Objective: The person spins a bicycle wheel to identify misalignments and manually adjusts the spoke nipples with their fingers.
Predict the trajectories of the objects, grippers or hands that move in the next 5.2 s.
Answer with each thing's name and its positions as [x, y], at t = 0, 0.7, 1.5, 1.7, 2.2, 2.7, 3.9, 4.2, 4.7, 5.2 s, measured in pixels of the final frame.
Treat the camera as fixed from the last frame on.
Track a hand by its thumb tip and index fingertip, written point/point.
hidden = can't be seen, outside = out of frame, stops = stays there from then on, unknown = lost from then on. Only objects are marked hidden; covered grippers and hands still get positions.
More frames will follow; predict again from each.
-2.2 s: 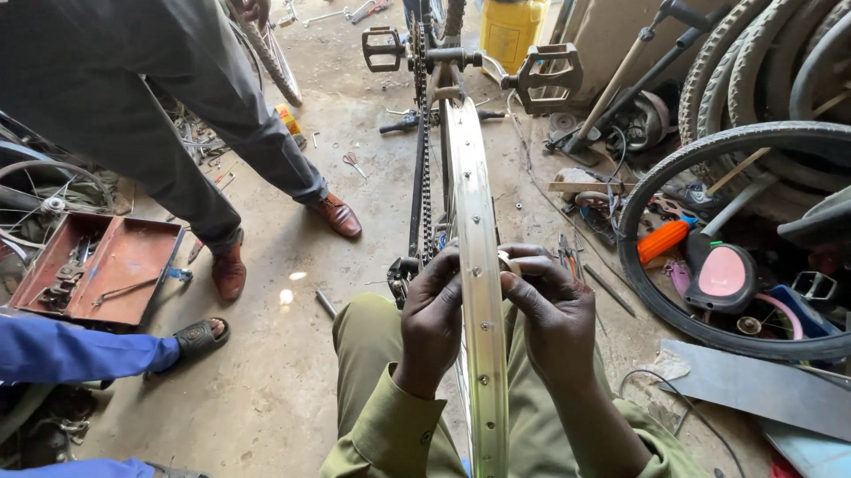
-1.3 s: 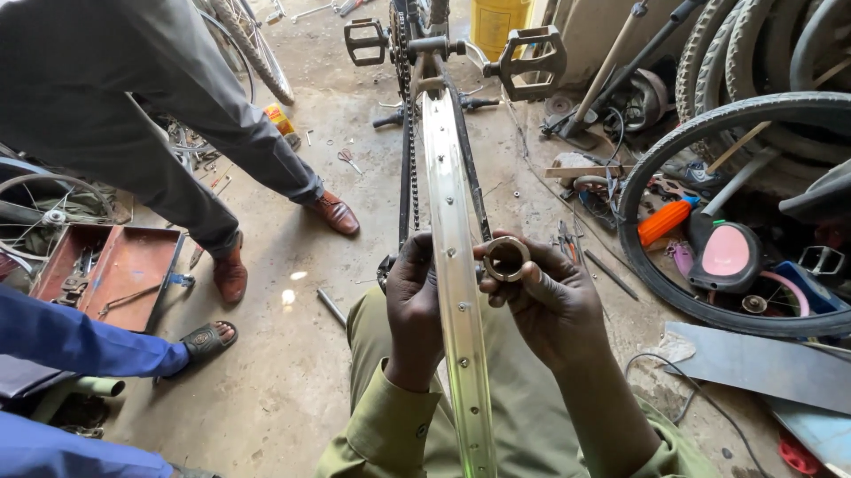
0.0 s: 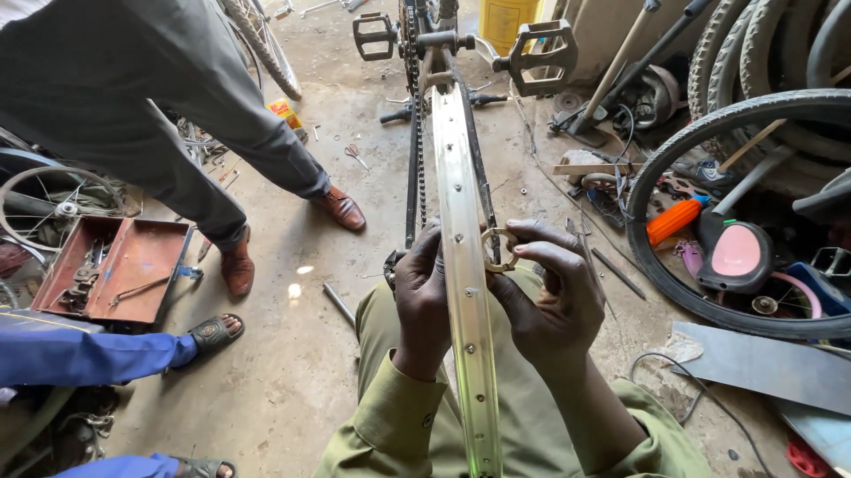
silver spoked bicycle wheel without tire: [464, 274] [459, 268] [452, 274] [454, 275] [458, 272] [454, 267] [451, 266] [452, 273] [453, 268] [450, 248]
small ring-shaped metal spoke wrench: [499, 250] [488, 265] [442, 246] [432, 242] [435, 229] [431, 236] [427, 243] [436, 264] [437, 259] [431, 253]
left hand: [450, 241]/[479, 233] [440, 233]/[447, 231] [434, 230]/[440, 242] [439, 235]/[443, 250] [434, 232]/[451, 251] [426, 239]/[448, 229] [420, 239]/[450, 241] [429, 232]/[452, 257] [438, 243]/[461, 249] [422, 234]/[453, 232]
right hand: [477, 269]/[512, 251] [460, 266]/[466, 255] [452, 248]/[461, 234] [444, 235]/[456, 222] [423, 250]/[421, 218] [433, 226]/[447, 218] [428, 253]/[440, 245] [421, 274]/[446, 268] [418, 254]/[449, 259] [416, 271]/[425, 232]

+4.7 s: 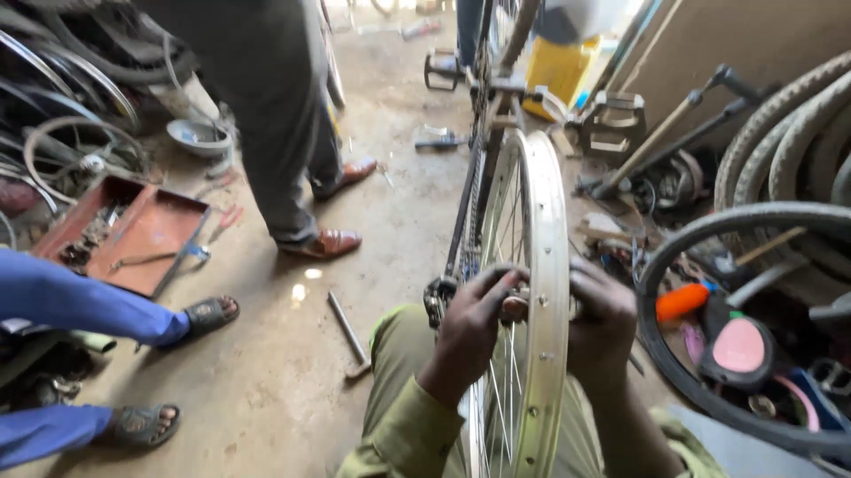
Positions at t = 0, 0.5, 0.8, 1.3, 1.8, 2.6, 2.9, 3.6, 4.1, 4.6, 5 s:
silver spoked bicycle wheel without tire: [535, 305] [532, 285] [538, 285] [537, 280] [543, 280] [535, 303] [533, 302] [535, 311] stops
left hand: [519, 278]/[538, 288] [502, 266]/[530, 270] [517, 268]/[537, 284] [520, 267]/[543, 276] [515, 268]/[539, 288] [499, 299]/[528, 295] [508, 285]/[530, 309] [503, 287]/[535, 296] [510, 293]/[535, 298] [514, 289]/[534, 308] [520, 276]/[530, 311]
right hand: [511, 286]/[535, 296] [502, 300]/[518, 266] [517, 318]/[515, 264] [532, 307]/[520, 263] [511, 319]/[511, 255] [506, 311]/[519, 299] [528, 345]/[509, 288] [510, 292]/[524, 310] [515, 292]/[531, 317] [514, 295]/[527, 317] [512, 338]/[520, 320]

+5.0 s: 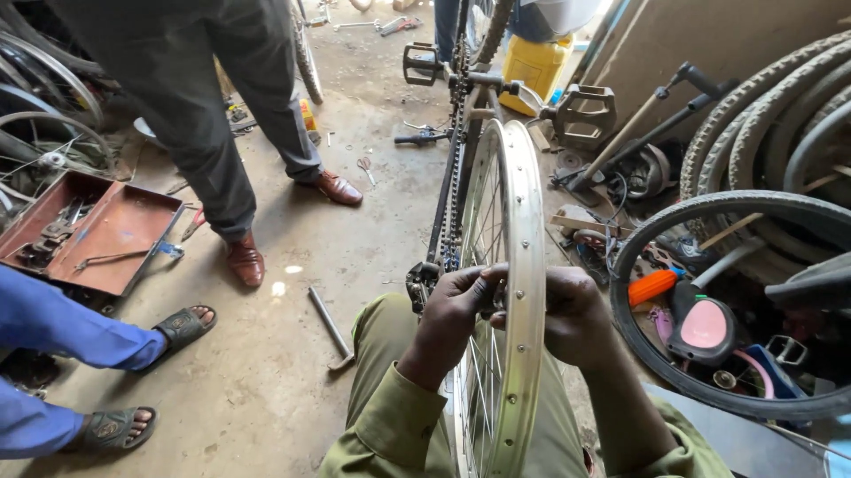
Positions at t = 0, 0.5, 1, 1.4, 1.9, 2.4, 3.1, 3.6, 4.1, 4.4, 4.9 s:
silver spoked bicycle wheel without tire: [513, 295] [514, 295] [508, 295] [517, 296] [517, 292] [516, 293] [515, 304] [515, 318] [515, 323] [508, 329] [508, 327]
small ring-shaped metal spoke wrench: hidden hidden hidden [505, 280] [499, 276] [501, 290] [497, 285] [497, 304] [497, 322] [518, 298] [554, 258]
left hand: [497, 260]/[507, 293] [505, 263]/[519, 286] [489, 260]/[504, 284] [496, 261]/[510, 301] [495, 271]/[510, 284] [490, 279]/[511, 282] [490, 279]/[516, 286] [512, 279]/[519, 315] [488, 292]/[508, 303] [486, 308]/[503, 301] [513, 257]/[515, 233]
right hand: [490, 318]/[498, 301] [497, 318]/[511, 304] [490, 318]/[495, 281] [503, 319]/[511, 306] [485, 286]/[508, 294] [500, 286]/[514, 301] [489, 287]/[510, 305] [495, 320]/[512, 299] [506, 330]/[509, 317] [512, 309]/[504, 311] [555, 263]/[560, 266]

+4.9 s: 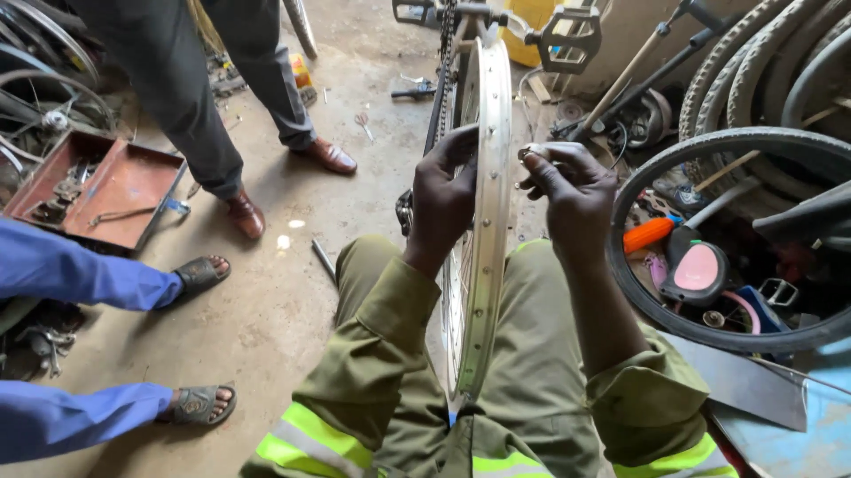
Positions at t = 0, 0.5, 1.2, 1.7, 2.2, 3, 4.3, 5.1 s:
silver spoked bicycle wheel without tire: [484, 219] [483, 205] [488, 209] [483, 209] [491, 212] [491, 204] [486, 173] [488, 178]
small ring-shaped metal spoke wrench: [529, 154] [518, 170] [465, 154] [465, 169] [482, 161] hidden hidden hidden
left hand: [488, 151]/[490, 126] [477, 137]/[476, 122] [491, 143]/[490, 121] [480, 141]/[492, 128] [487, 156]/[482, 116] [493, 139]/[490, 122] [480, 192]/[486, 165] [487, 216]/[482, 188]
right hand: [530, 159]/[535, 162] [501, 157]/[513, 139] [501, 149]/[507, 136] [494, 170]/[509, 144] [500, 174]/[502, 163] [508, 147]/[506, 135] [491, 210]/[492, 184] [496, 230]/[496, 208]

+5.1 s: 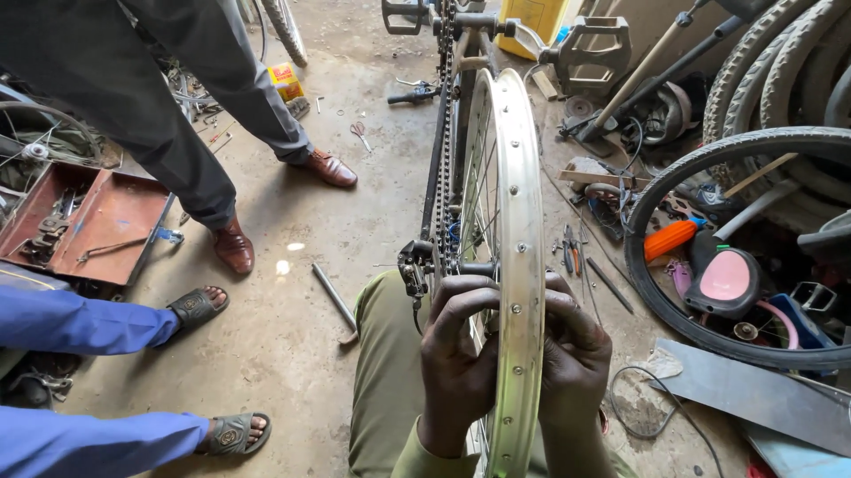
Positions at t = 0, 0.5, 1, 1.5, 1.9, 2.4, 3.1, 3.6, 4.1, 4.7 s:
silver spoked bicycle wheel without tire: [511, 272] [510, 274] [510, 273] [513, 274] [506, 273] [503, 276] [506, 284] stops
small ring-shaped metal spoke wrench: hidden hidden [491, 328] [493, 304] [486, 313] [484, 325] [520, 318] [546, 314] [547, 309] hidden
left hand: [514, 330]/[507, 301] [487, 312]/[498, 316] [498, 304]/[497, 313] [491, 312]/[499, 305] [472, 306]/[495, 312] [465, 312]/[497, 311] [492, 320]/[503, 325] [511, 352]/[508, 334] [508, 338]/[527, 320] [507, 342]/[529, 305]
right hand: [523, 327]/[521, 303] [522, 331]/[527, 301] [507, 348]/[518, 300] [493, 328]/[506, 294] [506, 336]/[520, 313] [488, 342]/[513, 309] [495, 364]/[520, 331] [538, 341]/[547, 323] [534, 342]/[538, 326] [520, 369]/[535, 339]

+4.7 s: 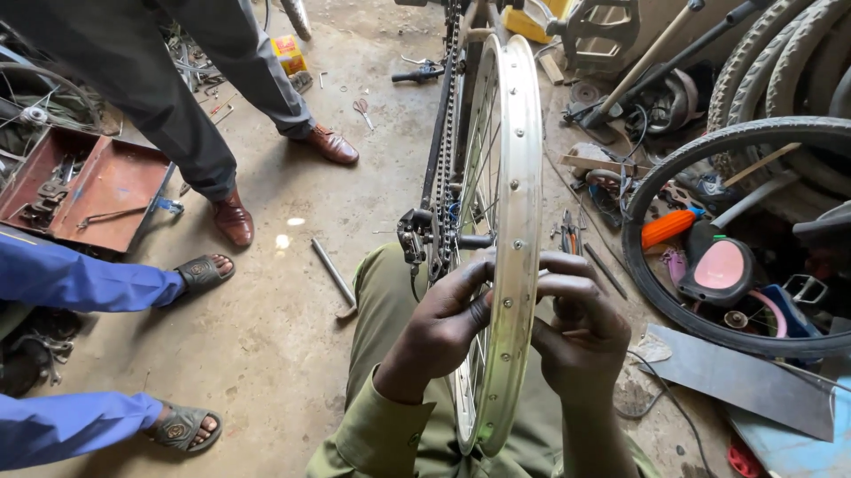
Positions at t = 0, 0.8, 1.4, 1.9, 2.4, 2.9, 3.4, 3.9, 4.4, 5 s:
small ring-shaped metal spoke wrench: hidden hidden hidden hidden hidden hidden [491, 236] [493, 271] [489, 274] [484, 277]
left hand: [504, 298]/[528, 263] [506, 321]/[506, 290] [503, 288]/[502, 259] [505, 278]/[513, 250] [503, 264]/[508, 247] [500, 257]/[502, 247] [496, 231]/[511, 232] [486, 242]/[492, 255] [494, 241]/[517, 280] [492, 287]/[492, 290]
right hand: [515, 326]/[531, 296] [501, 307]/[512, 287] [515, 295]/[515, 275] [513, 287]/[527, 264] [518, 260]/[518, 263] [520, 266]/[520, 266] [497, 272]/[514, 245] [484, 271]/[510, 255] [489, 302]/[505, 272] [468, 297]/[495, 271]

